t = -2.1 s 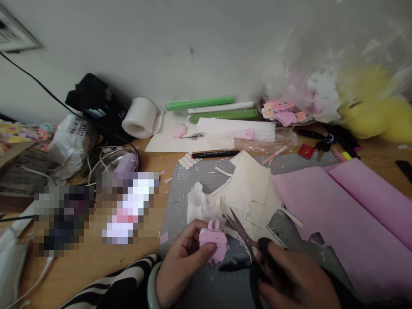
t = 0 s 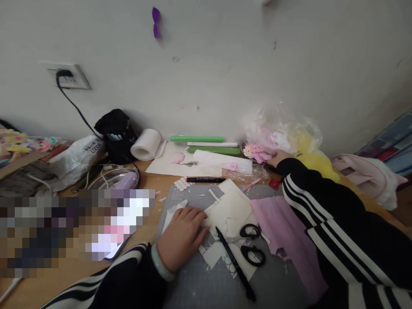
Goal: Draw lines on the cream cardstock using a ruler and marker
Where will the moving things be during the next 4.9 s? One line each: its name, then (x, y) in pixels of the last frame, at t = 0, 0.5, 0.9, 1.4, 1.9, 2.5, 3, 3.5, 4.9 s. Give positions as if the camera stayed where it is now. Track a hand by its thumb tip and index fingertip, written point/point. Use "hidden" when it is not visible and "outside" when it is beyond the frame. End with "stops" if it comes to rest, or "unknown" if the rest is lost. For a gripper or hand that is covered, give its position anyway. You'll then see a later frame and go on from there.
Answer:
black-handled scissors: (246, 241) (246, 241) (246, 241) (247, 241) (266, 201) stops
black marker pen: (235, 264) (235, 264) (235, 256) (269, 245) (281, 203) (274, 244) (260, 277) (237, 282) (226, 219)
steel ruler: hidden hidden hidden hidden hidden hidden (243, 264) (225, 287) (215, 259)
cream cardstock: (229, 219) (229, 219) (229, 219) (227, 231) (225, 246) (227, 256) (221, 257) (229, 249) (229, 249)
crumpled white tissue: (174, 213) (174, 221) (168, 225) (166, 227) (160, 234) (157, 238) (157, 242) stops
left hand: (207, 229)/(208, 219) (224, 262)/(215, 212) (216, 275)/(210, 217) (212, 277)/(211, 220) (196, 304)/(212, 236) (209, 272)/(217, 239) (206, 245)/(209, 227) (218, 285)/(211, 242) (213, 268)/(209, 222)
right hand: (265, 159)/(268, 157) (262, 171)/(265, 169) (241, 273)/(229, 259) (267, 249)/(258, 242) (272, 208)/(273, 208) (273, 245)/(272, 237) (256, 289)/(262, 276) (238, 299)/(235, 296) (224, 232)/(226, 234)

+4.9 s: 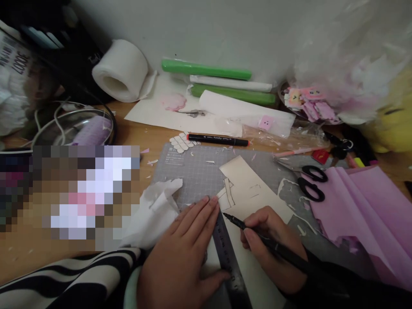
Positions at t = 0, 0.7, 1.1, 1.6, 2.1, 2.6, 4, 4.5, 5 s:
black marker pen: (274, 246) (270, 258) (279, 270) (261, 213) (256, 220) (261, 213) (289, 193) (301, 188) (279, 252)
right hand: (246, 228)/(248, 230) (243, 229)/(247, 240) (248, 240)/(253, 256) (265, 212)/(259, 194) (259, 217)/(252, 224) (262, 208)/(261, 231) (294, 188)/(281, 208) (288, 206)/(273, 213) (250, 230)/(236, 222)

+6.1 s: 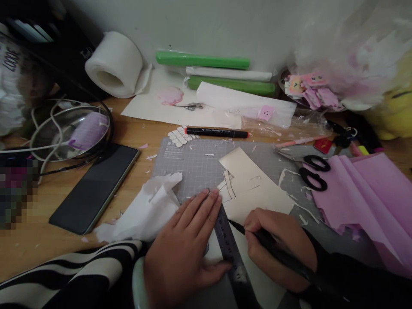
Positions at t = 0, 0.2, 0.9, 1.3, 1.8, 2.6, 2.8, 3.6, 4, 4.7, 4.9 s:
black marker pen: (283, 257) (285, 260) (293, 265) (293, 249) (288, 240) (293, 233) (289, 235) (275, 230) (276, 236) (289, 244) (290, 244)
right hand: (253, 233)/(255, 243) (254, 235)/(260, 247) (264, 250)/(269, 254) (258, 233)/(267, 241) (252, 224)/(251, 234) (249, 217)/(251, 229) (249, 215)/(250, 216) (245, 217)/(239, 213) (245, 218)/(241, 221) (255, 231)/(262, 241) (257, 235)/(264, 243)

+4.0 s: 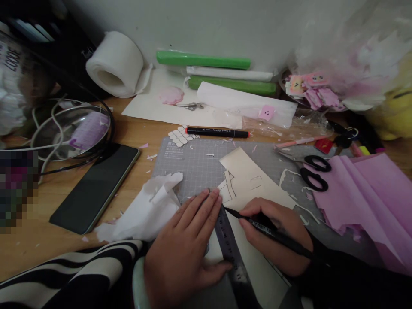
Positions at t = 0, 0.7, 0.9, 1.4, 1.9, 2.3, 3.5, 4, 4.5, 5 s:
black marker pen: (277, 236) (289, 244) (290, 244) (289, 239) (289, 236) (287, 229) (302, 235) (295, 239) (292, 247) (290, 245)
steel ruler: (232, 255) (232, 254) (232, 254) (232, 254) (232, 254) (230, 254) (261, 238) (269, 236) (267, 238) (261, 237)
left hand: (227, 260)/(223, 200) (229, 259)/(223, 199) (229, 259)/(223, 199) (228, 260)/(222, 199) (228, 260)/(223, 200) (226, 255)/(223, 200) (220, 254)/(236, 251) (235, 271)/(241, 254) (232, 266)/(239, 252) (232, 261)/(237, 249)
right hand: (246, 218)/(242, 221) (256, 232)/(263, 242) (258, 235)/(264, 243) (257, 234)/(266, 243) (257, 231)/(264, 239) (253, 222)/(255, 227) (284, 223)/(286, 227) (281, 231)/(281, 230) (280, 238)/(280, 237) (283, 234)/(279, 236)

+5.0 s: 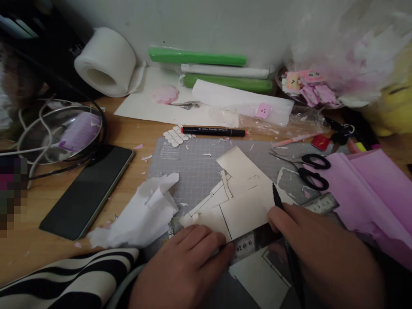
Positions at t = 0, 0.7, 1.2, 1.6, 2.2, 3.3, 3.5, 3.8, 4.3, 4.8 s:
black marker pen: (288, 245) (284, 238) (302, 223) (278, 218) (279, 223) (280, 237) (290, 212) (292, 214) (302, 236) (287, 252)
steel ruler: (259, 238) (258, 238) (258, 237) (257, 238) (258, 237) (259, 238) (258, 237) (257, 238) (258, 235) (255, 256)
left hand: (230, 263)/(235, 250) (231, 265)/(236, 250) (231, 263)/(235, 250) (229, 263)/(235, 248) (229, 264)/(236, 248) (230, 264)/(238, 248) (230, 263)/(237, 249) (231, 261)/(236, 249) (227, 261)/(233, 246) (228, 288)/(220, 291)
right hand: (281, 233)/(278, 236) (279, 238)/(271, 232) (261, 207)/(245, 215) (247, 217)/(255, 228) (247, 220)/(258, 232) (245, 229)/(254, 242) (258, 211)/(271, 226) (258, 210)/(269, 226) (282, 225)/(279, 222) (283, 234)/(277, 247)

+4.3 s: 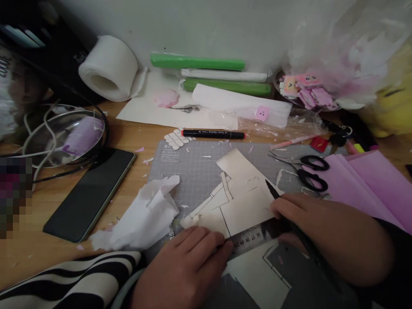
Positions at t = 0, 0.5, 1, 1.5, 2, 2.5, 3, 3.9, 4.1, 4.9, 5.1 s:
black marker pen: (301, 236) (287, 252) (268, 233) (264, 239) (269, 225) (265, 227) (270, 218) (278, 260) (277, 260) (290, 215) (290, 208)
steel ruler: (257, 236) (255, 256) (243, 234) (240, 228) (248, 223) (246, 223) (248, 227) stops
cream cardstock: (238, 217) (236, 218) (226, 213) (217, 208) stops
left hand: (227, 261)/(233, 247) (228, 288)/(221, 292) unknown
right hand: (281, 225)/(278, 223) (283, 234)/(277, 248) (251, 233)/(249, 227) (247, 237)/(250, 227) (258, 231)/(253, 224) (246, 262)/(246, 225) (256, 250)/(252, 218) (277, 248)/(270, 251) (275, 248)/(269, 253) (264, 201)/(256, 198) (265, 196)/(249, 191)

